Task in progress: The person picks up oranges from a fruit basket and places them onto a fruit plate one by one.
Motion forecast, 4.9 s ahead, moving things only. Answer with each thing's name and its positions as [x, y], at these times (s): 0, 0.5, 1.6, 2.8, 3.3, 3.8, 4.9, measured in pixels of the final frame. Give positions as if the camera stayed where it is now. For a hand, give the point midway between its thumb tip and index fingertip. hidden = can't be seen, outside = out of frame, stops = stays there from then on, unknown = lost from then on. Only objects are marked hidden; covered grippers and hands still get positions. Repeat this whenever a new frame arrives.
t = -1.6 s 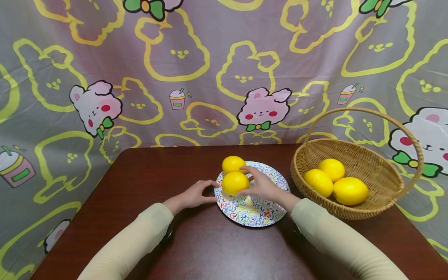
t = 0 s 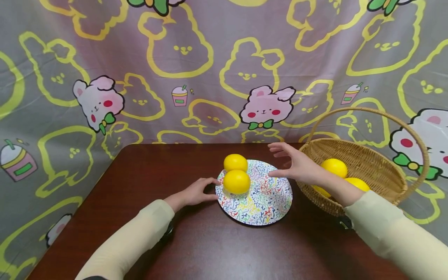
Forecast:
right hand: [270, 161] [291, 153] [332, 151] [324, 172] [315, 175] [312, 179] [310, 179]

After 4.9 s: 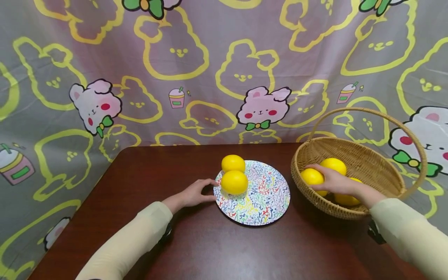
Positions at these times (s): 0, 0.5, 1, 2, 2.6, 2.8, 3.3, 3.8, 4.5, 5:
yellow orange: [314, 181] [317, 171] [319, 165] [290, 151] [269, 152] [266, 153] [260, 154] [264, 161] [260, 168] [261, 170]
right hand: [307, 178] [310, 167] [312, 159] [283, 147] [263, 152] [259, 153] [254, 155] [258, 163] [256, 171] [255, 172]

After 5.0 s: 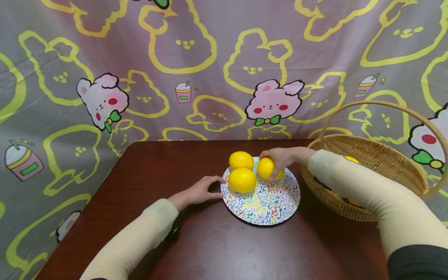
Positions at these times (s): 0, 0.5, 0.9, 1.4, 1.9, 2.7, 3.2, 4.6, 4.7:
right hand: [264, 171] [263, 169] [263, 168] [263, 166] [267, 161] [281, 158] [295, 155] [330, 154] [331, 155]

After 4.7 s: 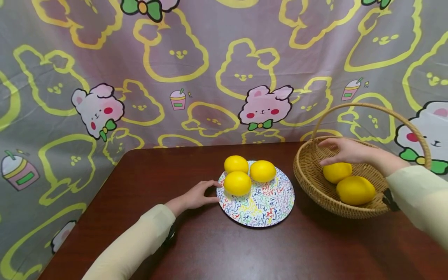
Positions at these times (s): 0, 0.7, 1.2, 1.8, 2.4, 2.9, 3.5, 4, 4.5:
yellow orange: [337, 172] [337, 172] [336, 170] [335, 171] [331, 159] [324, 156] [319, 158] [314, 159] [301, 157]
right hand: [320, 155] [323, 159] [325, 166] [325, 170] [322, 158] [319, 153] [318, 155] [315, 155] [306, 152]

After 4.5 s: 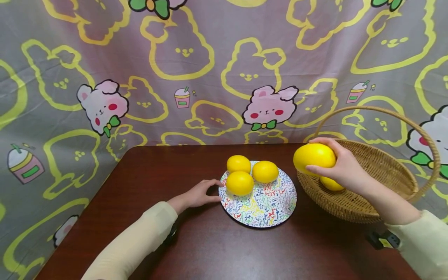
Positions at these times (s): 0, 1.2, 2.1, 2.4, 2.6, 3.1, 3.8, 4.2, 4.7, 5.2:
yellow orange: [314, 159] [282, 180] [273, 193] [273, 194] [273, 194] [270, 189] [269, 188] [269, 190] [268, 192] [269, 194]
right hand: [310, 154] [277, 177] [268, 190] stops

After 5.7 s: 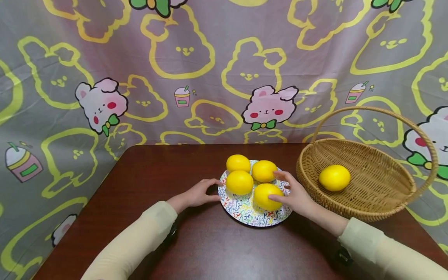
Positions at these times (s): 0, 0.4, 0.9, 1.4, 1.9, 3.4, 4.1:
right hand: [271, 185] [272, 182] [273, 179] [279, 172] [289, 161] [326, 149] [330, 157]

